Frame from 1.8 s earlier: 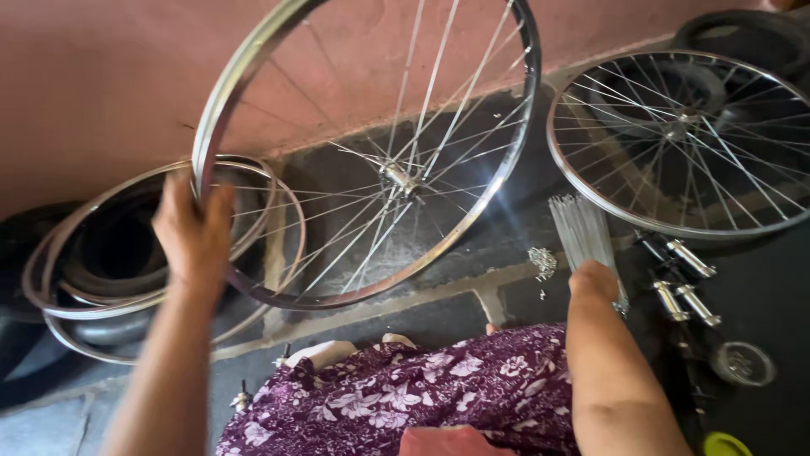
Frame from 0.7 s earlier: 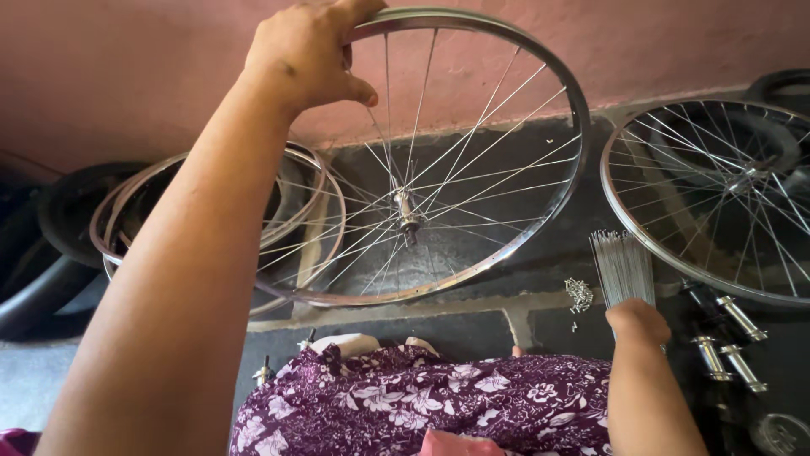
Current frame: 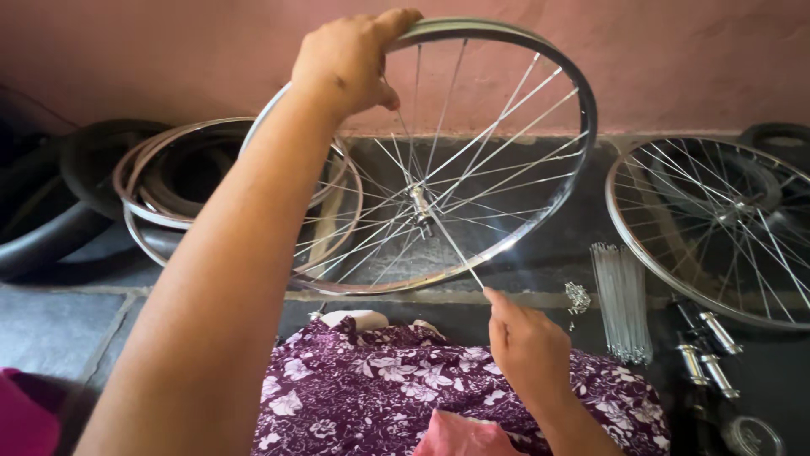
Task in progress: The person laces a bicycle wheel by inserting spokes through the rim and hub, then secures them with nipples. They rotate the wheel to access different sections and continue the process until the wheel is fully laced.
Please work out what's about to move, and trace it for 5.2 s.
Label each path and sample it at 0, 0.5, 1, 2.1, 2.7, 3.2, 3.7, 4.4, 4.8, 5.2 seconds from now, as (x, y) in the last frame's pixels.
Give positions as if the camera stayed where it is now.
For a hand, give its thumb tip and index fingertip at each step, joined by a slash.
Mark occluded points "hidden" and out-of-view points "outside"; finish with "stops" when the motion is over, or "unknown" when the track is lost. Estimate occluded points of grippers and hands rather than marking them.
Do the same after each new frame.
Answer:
partly laced silver bicycle wheel: (418, 184) (404, 197) (390, 205) (414, 185) (428, 173) (439, 162) (427, 174) (416, 184) (419, 188) (430, 189)
thin steel spoke: (461, 256) (437, 245) (424, 258) hidden hidden hidden hidden hidden hidden hidden
thin steel spoke: hidden hidden hidden hidden hidden (640, 268) (586, 274) (492, 286) (455, 286) (454, 267)
left hand: (391, 106)/(415, 14) (380, 119)/(407, 24) (367, 126)/(389, 34) (400, 100)/(383, 61) unknown
right hand: (497, 313)/(490, 290) (463, 297)/(460, 276) (446, 310)/(442, 289) (582, 300)/(595, 282) (618, 327)/(629, 322) (630, 289)/(629, 289) (471, 223)/(468, 220) (535, 383)/(533, 349) (493, 358)/(484, 327) (483, 311)/(476, 286)

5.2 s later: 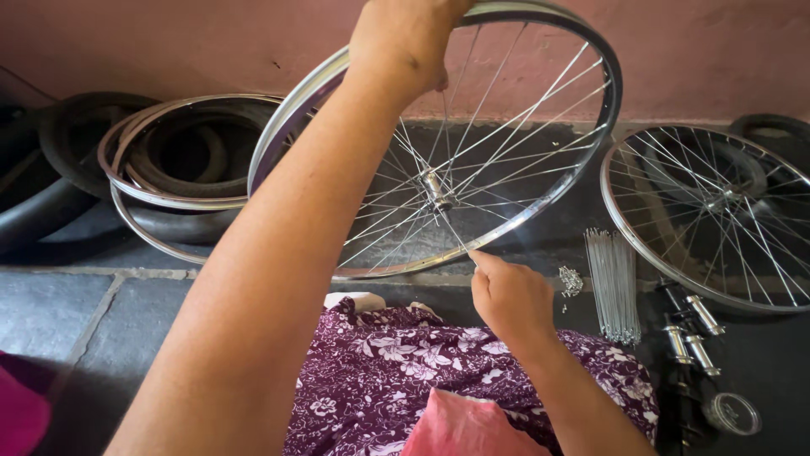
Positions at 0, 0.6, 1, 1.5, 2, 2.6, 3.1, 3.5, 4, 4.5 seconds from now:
partly laced silver bicycle wheel: (437, 168) (430, 163) (428, 161) (429, 158) (421, 147) (428, 144) (458, 148) (498, 150) (459, 150) (482, 153)
thin steel spoke: hidden hidden hidden hidden hidden hidden hidden hidden (521, 219) (520, 243)
thin steel spoke: (456, 236) (450, 231) (450, 226) hidden hidden hidden hidden hidden (513, 252) (513, 252)
left hand: (436, 80)/(466, 7) (425, 77)/(433, 22) (426, 78)/(431, 25) (431, 71)/(435, 22) (419, 60)/(410, 13) (418, 61)/(414, 6) (507, 14)/outside outside outside (490, 11)/(476, 3)
right hand: (480, 272)/(473, 252) (472, 270)/(466, 252) (472, 263)/(464, 244) (448, 203)/(466, 166) (428, 218)/(437, 186) (454, 209)/(440, 167) (568, 262)/(627, 253) (535, 331)/(584, 303) (530, 281)/(560, 245) (545, 290)/(542, 274)

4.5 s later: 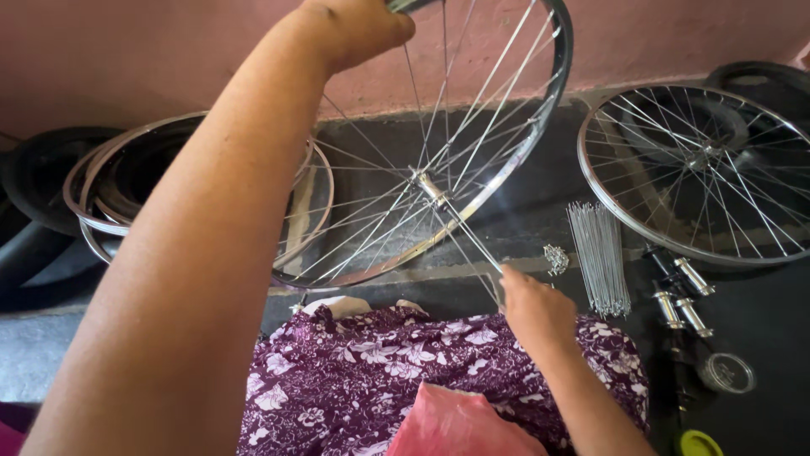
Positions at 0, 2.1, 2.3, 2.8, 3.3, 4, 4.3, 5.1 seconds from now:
partly laced silver bicycle wheel: (424, 165) (425, 147) (419, 151) (404, 146) (403, 162) (412, 161) (404, 170) (401, 173)
thin steel spoke: (478, 243) (507, 219) stops
thin steel spoke: (468, 260) (457, 224) (464, 238) (467, 216) (481, 234) (489, 245) (482, 223) (461, 165)
left hand: (404, 32)/(393, 24) outside (403, 11)/outside (308, 162)/(277, 146) (343, 129)/(301, 92) (341, 285)/(311, 261) (324, 176)/(303, 126) (322, 185)/(320, 119)
right hand: (508, 284)/(505, 269) (476, 263)/(477, 249) (497, 298)/(492, 272) (506, 270)/(496, 248) (517, 279)/(510, 258) (522, 282)/(517, 272) (513, 287)/(514, 275) (466, 144)/(475, 138)

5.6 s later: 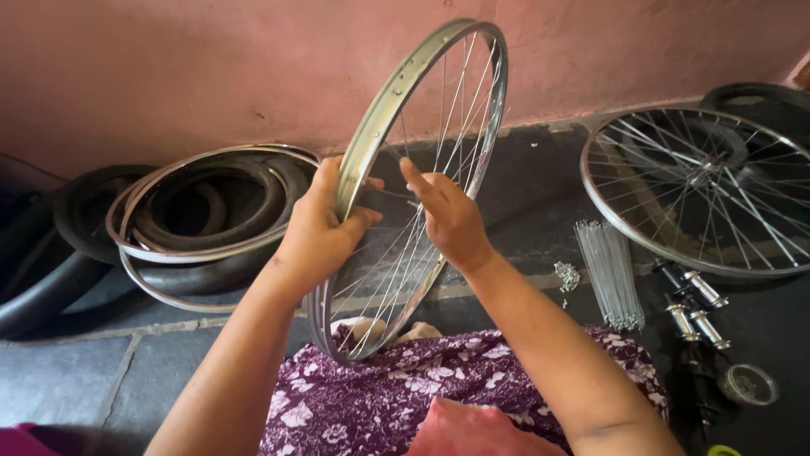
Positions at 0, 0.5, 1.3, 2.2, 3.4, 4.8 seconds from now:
partly laced silver bicycle wheel: (411, 200) (418, 200) (415, 186) (411, 208) (475, 149) (481, 173)
left hand: (360, 214)/(360, 170) (377, 227)/(371, 177) (363, 274)/(350, 239) (393, 256)/(401, 229) (400, 161)/(414, 137) (554, 242)/(534, 229)
right hand: (430, 192)/(405, 159) (427, 182)/(443, 192) (370, 219)/(362, 202) (401, 223)/(389, 223) (581, 276)/(583, 275) (513, 333)/(514, 324)

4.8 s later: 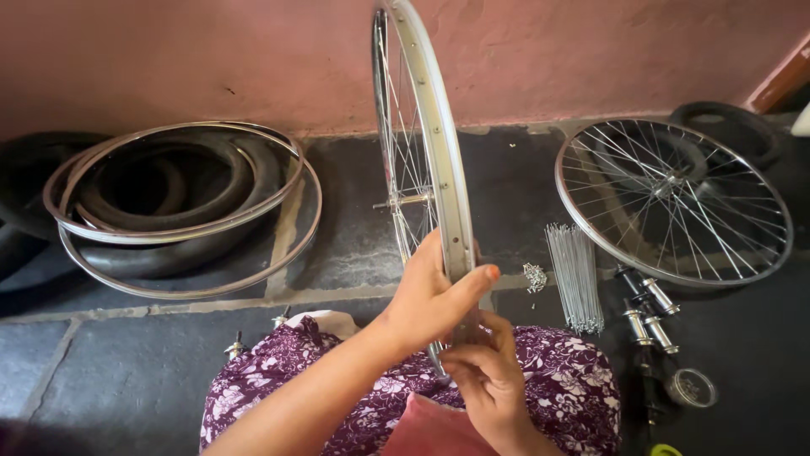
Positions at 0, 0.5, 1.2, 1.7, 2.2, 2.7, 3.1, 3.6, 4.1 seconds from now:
partly laced silver bicycle wheel: (421, 196) (442, 204) (421, 201) (418, 206) (418, 207) (415, 204) stops
thin steel spoke: hidden (449, 228) (440, 204) (441, 208) (443, 207) (438, 208) (436, 216) hidden hidden
small silver spoke nipple: hidden hidden hidden (495, 273) (484, 264) (477, 265) (483, 279) (479, 287) (479, 287)
left hand: (485, 276)/(469, 260) (465, 276)/(472, 275) (473, 256)/(480, 256) (476, 264)/(484, 262) (478, 264)/(486, 260) (473, 263)/(480, 262) (476, 273)/(489, 267) (471, 279)/(485, 274) (469, 276)/(486, 279)
right hand: (443, 361)/(444, 353) (458, 370)/(455, 367) (508, 348)/(505, 336) (507, 275)/(509, 268) (493, 269)/(493, 260) (479, 276)/(476, 267) (492, 294)/(486, 280) (471, 362)/(517, 326) (467, 366)/(510, 335)

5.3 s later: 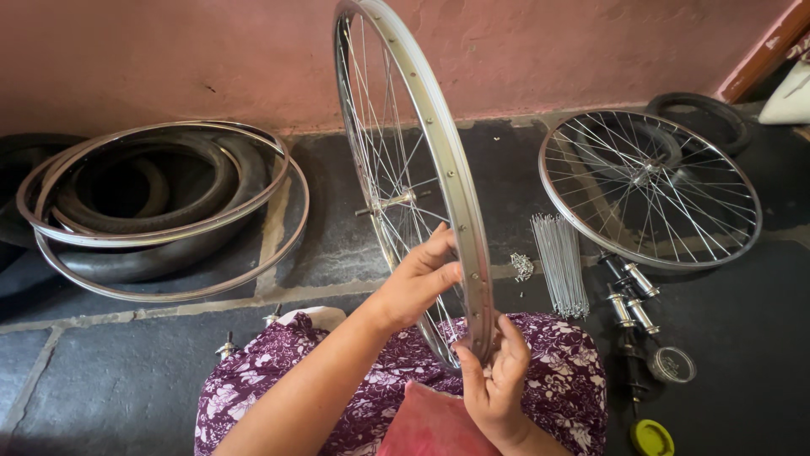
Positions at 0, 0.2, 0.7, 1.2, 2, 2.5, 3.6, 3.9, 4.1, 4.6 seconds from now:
partly laced silver bicycle wheel: (408, 193) (408, 197) (410, 195) (411, 196) (413, 194) (411, 192) (366, 168) (378, 165) (378, 172) (361, 180)
left hand: (463, 270)/(473, 265) (464, 274)/(476, 265) (466, 269)/(485, 271) (468, 274)/(483, 272) (462, 236)/(462, 232) (446, 193)/(449, 174) (300, 159)/(308, 116) (316, 165)/(323, 121) (307, 180)/(319, 135) (294, 191)/(306, 141)
right hand: (463, 353)/(501, 320) (462, 355)/(498, 322) (460, 358)/(494, 323) (458, 358)/(493, 323) (458, 356)/(493, 322) (457, 356)/(491, 322) (421, 264)/(414, 250) (416, 208)/(419, 199) (429, 172)/(433, 179) (439, 161)/(476, 149)

